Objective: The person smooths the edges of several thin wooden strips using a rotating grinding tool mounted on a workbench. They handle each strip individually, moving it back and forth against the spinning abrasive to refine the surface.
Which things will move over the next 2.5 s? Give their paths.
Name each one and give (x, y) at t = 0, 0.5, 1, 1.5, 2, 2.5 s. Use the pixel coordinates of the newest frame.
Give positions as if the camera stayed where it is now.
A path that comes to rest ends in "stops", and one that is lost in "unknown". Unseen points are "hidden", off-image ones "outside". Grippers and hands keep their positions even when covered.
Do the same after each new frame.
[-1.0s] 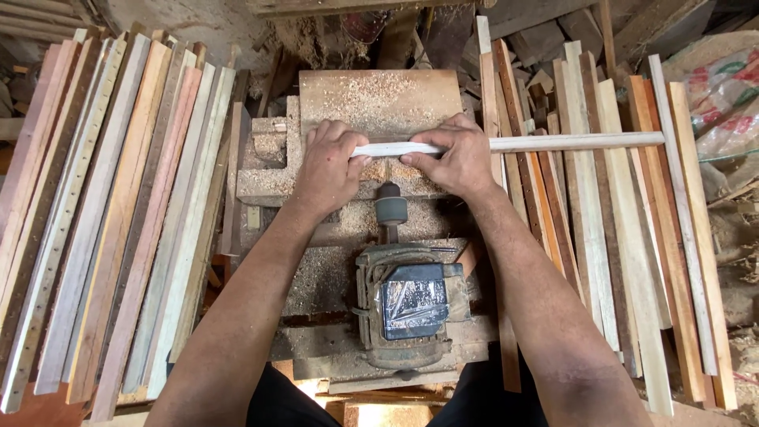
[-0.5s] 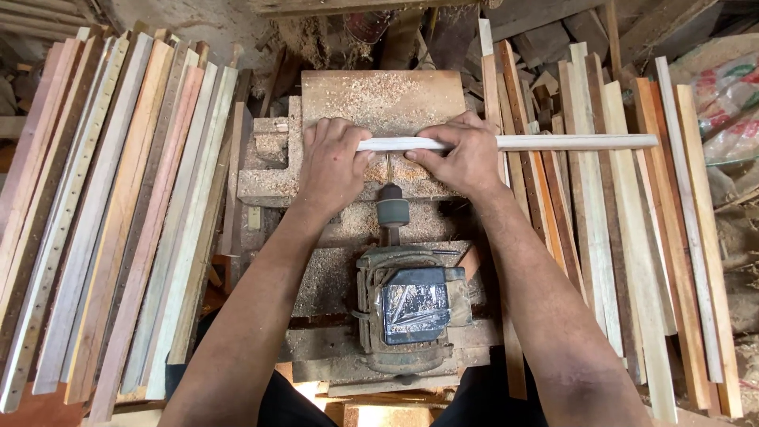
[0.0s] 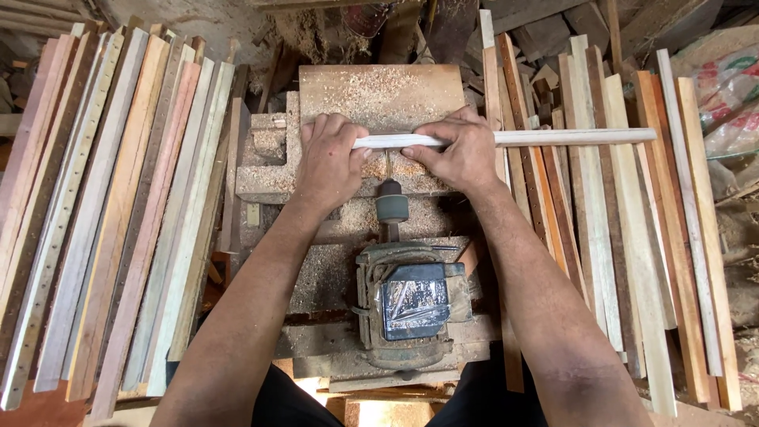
pale thin wooden strip: (484, 139) (479, 142) (467, 137) (467, 139) (461, 139) (453, 138)

